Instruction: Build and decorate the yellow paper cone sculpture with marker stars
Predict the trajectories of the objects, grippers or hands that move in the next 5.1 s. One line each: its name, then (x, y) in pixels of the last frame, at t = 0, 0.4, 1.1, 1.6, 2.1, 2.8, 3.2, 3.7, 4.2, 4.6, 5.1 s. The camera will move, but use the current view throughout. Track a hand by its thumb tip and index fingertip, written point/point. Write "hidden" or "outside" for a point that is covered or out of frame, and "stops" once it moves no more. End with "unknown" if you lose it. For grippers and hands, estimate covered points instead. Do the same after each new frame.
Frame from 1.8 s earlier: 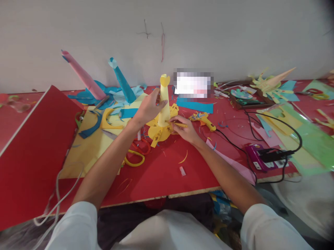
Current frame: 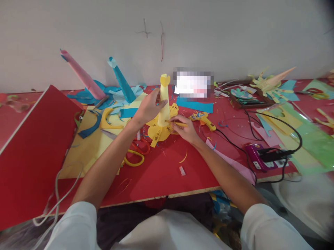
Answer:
yellow marker pen: (180, 124) (180, 124) (180, 124) (194, 119) (183, 126) (185, 127) (180, 125) (181, 127) (180, 127) stops
left hand: (167, 102)/(166, 96) (166, 102)/(166, 96) (167, 102)/(166, 96) (171, 98)/(166, 92) (170, 102)/(162, 99) (171, 97)/(162, 100) stops
right hand: (171, 124)/(170, 123) (172, 123)/(170, 122) (170, 124)/(170, 122) (189, 115)/(186, 119) (174, 125)/(175, 124) (178, 124)/(175, 123) (175, 125)/(174, 122) (175, 127)/(174, 125) (174, 127)/(175, 126) (173, 129)/(173, 128) (173, 130)/(174, 130)

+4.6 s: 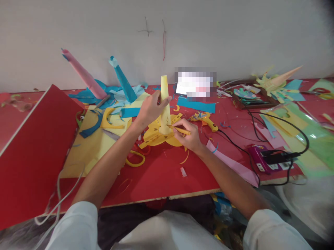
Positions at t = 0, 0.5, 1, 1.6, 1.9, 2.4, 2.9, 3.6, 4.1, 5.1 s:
yellow marker pen: (181, 130) (181, 130) (182, 131) (194, 123) (198, 121) (191, 126) (181, 125) (181, 125) (181, 126) (181, 128)
right hand: (174, 129)/(174, 128) (174, 130)/(175, 131) (174, 131)/(177, 132) (189, 122)/(190, 118) (192, 121)/(192, 115) (182, 124)/(181, 121) (178, 127)/(174, 121) (179, 127)/(175, 120) (178, 128)/(175, 122) (177, 129)/(174, 125)

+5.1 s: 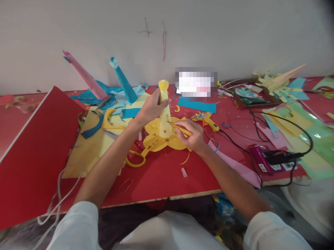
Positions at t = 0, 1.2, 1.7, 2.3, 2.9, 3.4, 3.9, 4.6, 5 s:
yellow paper cone sculpture with petal base: (165, 121) (165, 121) (165, 121) (165, 121) (165, 121) (166, 120) (163, 120) (160, 116) (164, 120)
yellow marker pen: (181, 128) (182, 130) (183, 129) (183, 129) (182, 131) (189, 130) (202, 117) (204, 120) (200, 120)
left hand: (170, 101)/(165, 98) (170, 101)/(165, 98) (170, 101)/(165, 97) (170, 101)/(165, 99) (171, 101)/(166, 98) (173, 102)/(166, 100) (173, 100)/(174, 84) (172, 93)/(172, 71) (174, 95)/(174, 90)
right hand: (178, 129)/(174, 125) (178, 130)/(175, 127) (179, 129)/(176, 126) (179, 130)/(176, 129) (178, 131)/(175, 131) (183, 128)/(180, 128) (197, 119)/(195, 107) (197, 118)/(194, 109) (195, 118)/(194, 108)

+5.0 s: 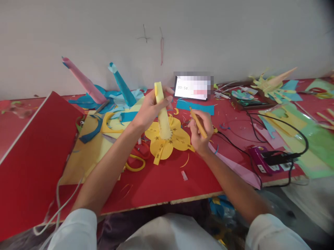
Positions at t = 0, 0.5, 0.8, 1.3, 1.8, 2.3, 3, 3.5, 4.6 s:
yellow marker pen: (198, 124) (192, 123) (185, 134) (182, 137) (179, 136) stops
left hand: (173, 99)/(172, 95) (174, 96)/(170, 93) (172, 95)/(168, 98) (161, 94)/(156, 97) stops
right hand: (193, 122)/(193, 111) (180, 128)/(179, 131) (175, 133)/(171, 129) (170, 136)/(171, 135) stops

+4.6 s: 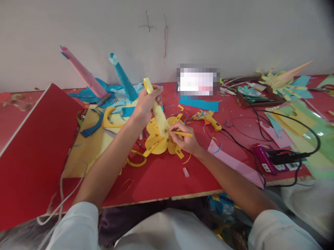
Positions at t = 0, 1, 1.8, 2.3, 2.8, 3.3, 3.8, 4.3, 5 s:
yellow paper cone sculpture with petal base: (160, 120) (160, 120) (160, 120) (163, 128) (164, 123) stops
yellow marker pen: (181, 133) (180, 134) (206, 127) (199, 126) (198, 129) (199, 127) (191, 130) (189, 131) (193, 124)
left hand: (163, 88)/(160, 90) (164, 88)/(160, 91) (171, 83)/(167, 79) (187, 111)/(184, 97) (173, 83)/(175, 89) (172, 85)/(172, 87) (175, 86)/(169, 95) (175, 88)/(168, 94) (174, 85)/(172, 83)
right hand: (171, 133)/(171, 132) (170, 134)/(169, 133) (194, 121)/(193, 118) (191, 117)/(187, 113) (190, 121)/(184, 116) (191, 121)/(184, 114) (180, 127)/(175, 124) (179, 127)/(176, 123) (185, 119)/(182, 116)

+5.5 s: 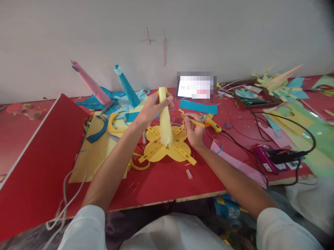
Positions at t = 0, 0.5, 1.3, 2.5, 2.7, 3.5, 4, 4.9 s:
yellow marker pen: (195, 122) (191, 130) (184, 134) (186, 133) (186, 134) (185, 135) stops
left hand: (174, 97)/(172, 100) (176, 108)/(171, 106) (177, 110)/(170, 107) (178, 112)/(171, 106) (178, 112)/(171, 107) (179, 113)/(172, 106) (178, 113)/(170, 107) (177, 113)/(170, 107)
right hand: (187, 118)/(184, 117) (183, 127)/(179, 124) (175, 133)/(175, 131) (176, 132)/(176, 131) (176, 133)/(176, 133) (175, 134)/(176, 135) (174, 137)/(174, 137) (174, 138)/(175, 139)

